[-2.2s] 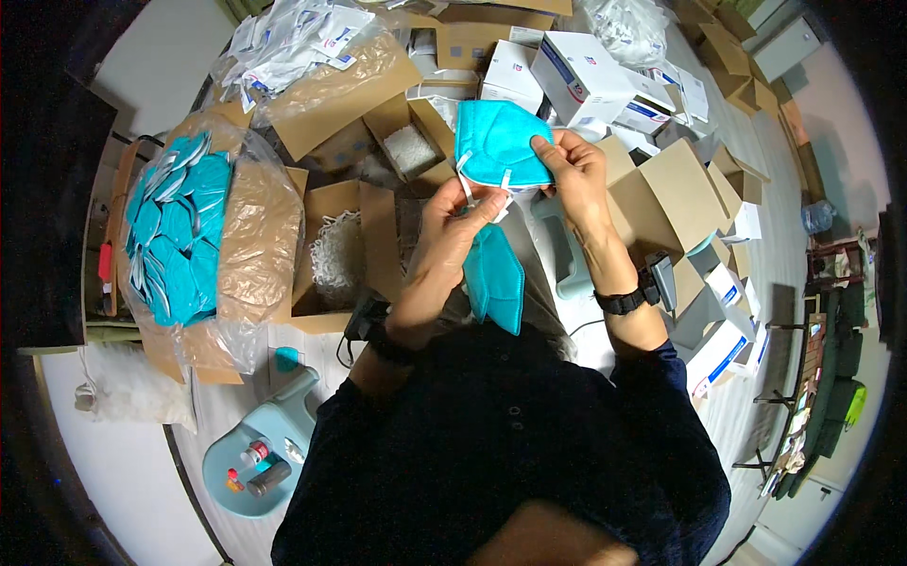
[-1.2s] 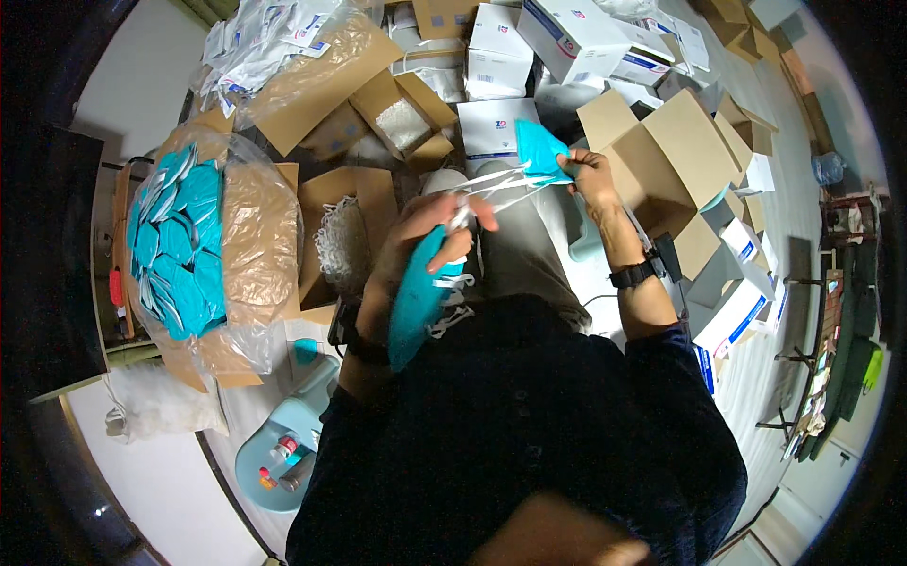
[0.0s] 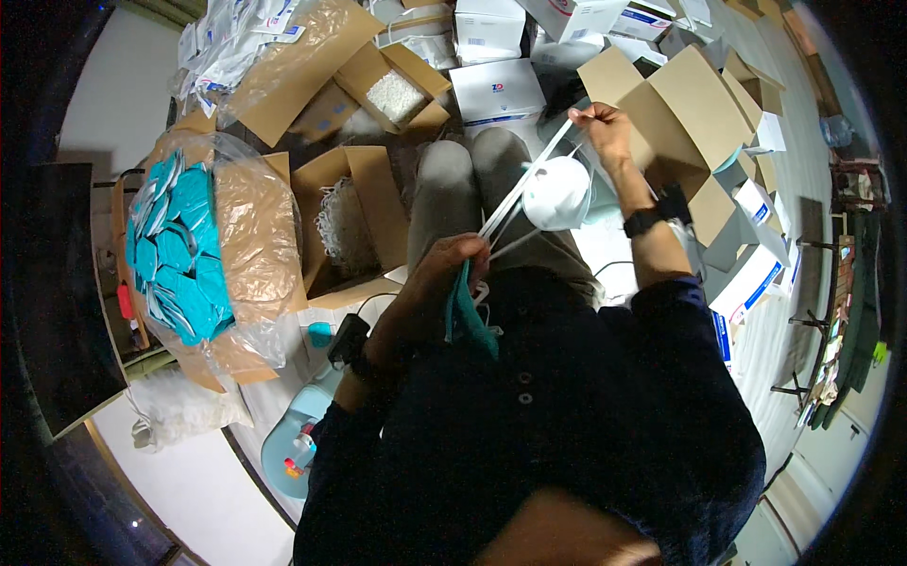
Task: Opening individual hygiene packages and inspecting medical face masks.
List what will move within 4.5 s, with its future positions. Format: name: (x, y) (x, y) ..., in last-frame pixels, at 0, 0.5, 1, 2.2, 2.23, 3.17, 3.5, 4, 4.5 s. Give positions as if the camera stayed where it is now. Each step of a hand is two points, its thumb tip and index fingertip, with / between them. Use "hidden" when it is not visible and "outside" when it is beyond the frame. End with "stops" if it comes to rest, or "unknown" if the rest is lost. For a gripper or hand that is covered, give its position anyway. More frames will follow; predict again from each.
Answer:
teal folded face mask: (556, 194) (542, 213) (536, 208) (578, 224) (578, 225) (569, 211) (566, 213) (585, 209) (580, 208)
teal folded face mask: (469, 308) (442, 276) (440, 243) (551, 160) (549, 159) (544, 149) (541, 153) (568, 147) (545, 164)
left hand: (477, 238)/(474, 260) (478, 213)/(505, 207) (459, 189)/(479, 191) (468, 153)/(484, 155) (477, 154)/(489, 155) (529, 184)/(527, 183) (525, 187)/(532, 182) (482, 204)/(489, 219) (439, 174)/(476, 178)
right hand: (553, 113)/(564, 121) (548, 130)/(543, 153) (583, 131)/(541, 135) (585, 134)/(576, 139) (584, 134)/(575, 139) (569, 129)/(563, 136) (562, 130)/(559, 142) (590, 132)/(586, 139) (566, 146)/(565, 154)

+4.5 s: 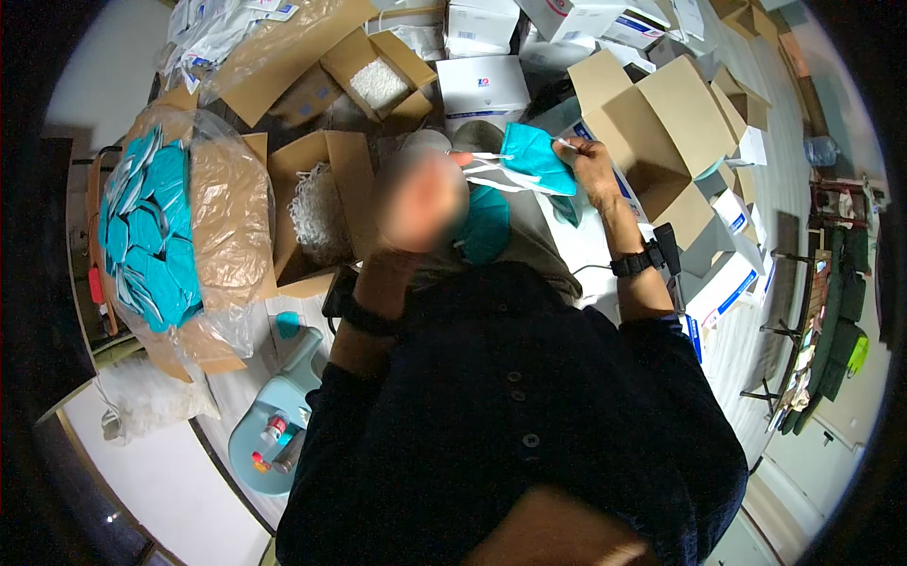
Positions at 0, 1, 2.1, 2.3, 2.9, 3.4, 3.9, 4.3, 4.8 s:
teal folded face mask: (564, 207) hidden (580, 189) (563, 194) (577, 202) hidden hidden hidden (573, 197)
teal folded face mask: (536, 158) (502, 191) (534, 206) (521, 195) (560, 187) hidden hidden hidden hidden
teal folded face mask: (483, 225) (483, 225) (483, 225) (483, 225) (484, 228) (504, 184) (526, 170) stops
left hand: (430, 157)/(469, 164) (480, 177)/(480, 197) (422, 234)/(424, 254) (447, 215)/(461, 225) (477, 202)/(467, 200) (479, 166)/(478, 176) (507, 214)/(512, 212) (507, 245)/(502, 247) (431, 175)/(448, 202)
right hand: (556, 144)/(555, 152) (489, 186)/(492, 186) (561, 152)/(563, 161) (554, 152)/(554, 166) (585, 145)/(579, 159) (531, 154)/(540, 177) (546, 141)/(556, 165) (547, 141)/(555, 165) (556, 143)/(555, 155)

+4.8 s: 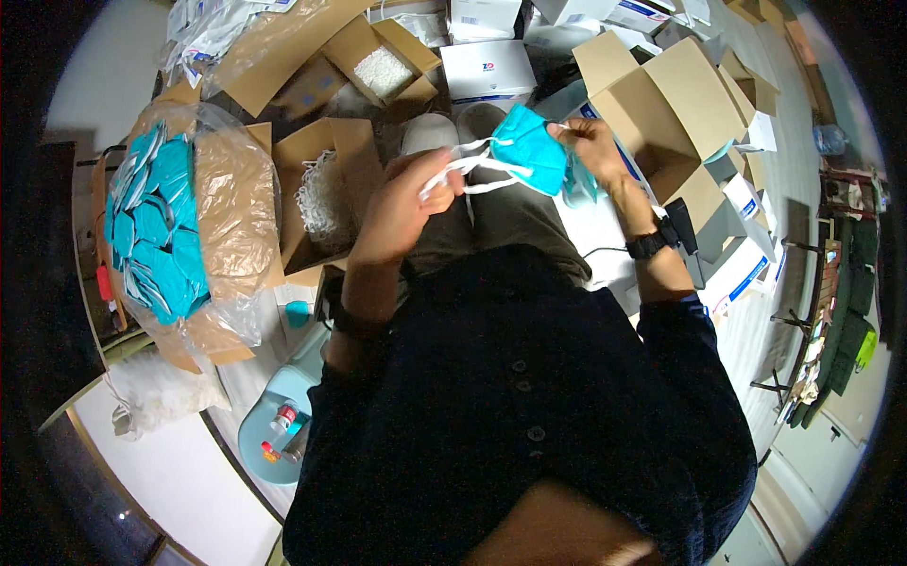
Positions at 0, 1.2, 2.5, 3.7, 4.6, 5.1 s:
teal folded face mask: (529, 149) (485, 136) (478, 148) (477, 183) (480, 162) (463, 130)
left hand: (438, 153)/(455, 180) (496, 159)/(505, 174) (434, 168)/(454, 170) (439, 164)/(433, 156) (471, 172)/(466, 162) (463, 154)/(464, 149)
right hand: (565, 124)/(564, 136) (524, 115)/(518, 127) (533, 82)/(524, 110) (429, 269)/(435, 251) (511, 157)/(514, 157) (474, 177)/(480, 177)

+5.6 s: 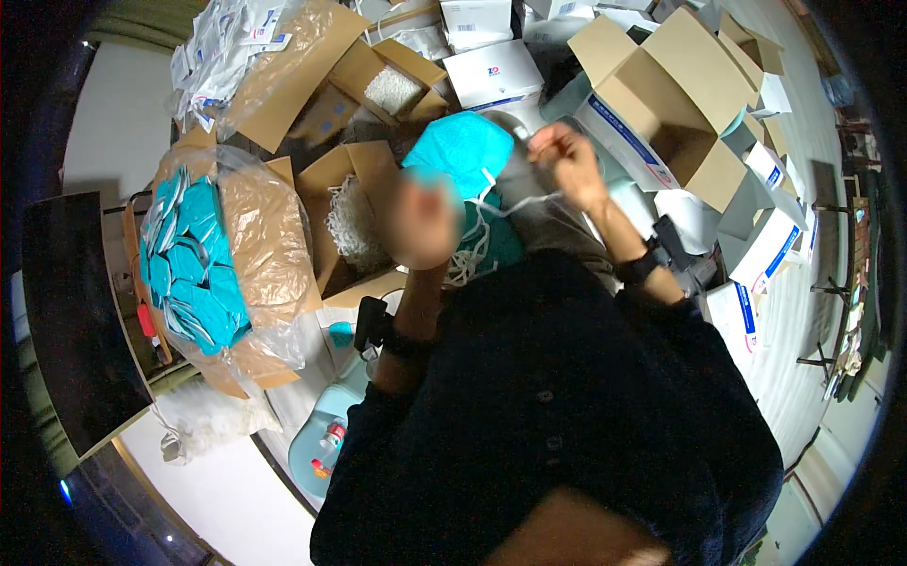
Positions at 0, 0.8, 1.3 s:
teal folded face mask: (459, 154) (475, 181) (471, 170)
left hand: (444, 175)/(442, 168) (456, 185)/(454, 177) (465, 191)/(459, 190)
right hand: (534, 153)/(531, 147) (496, 172)/(489, 149) (478, 169)/(480, 146)

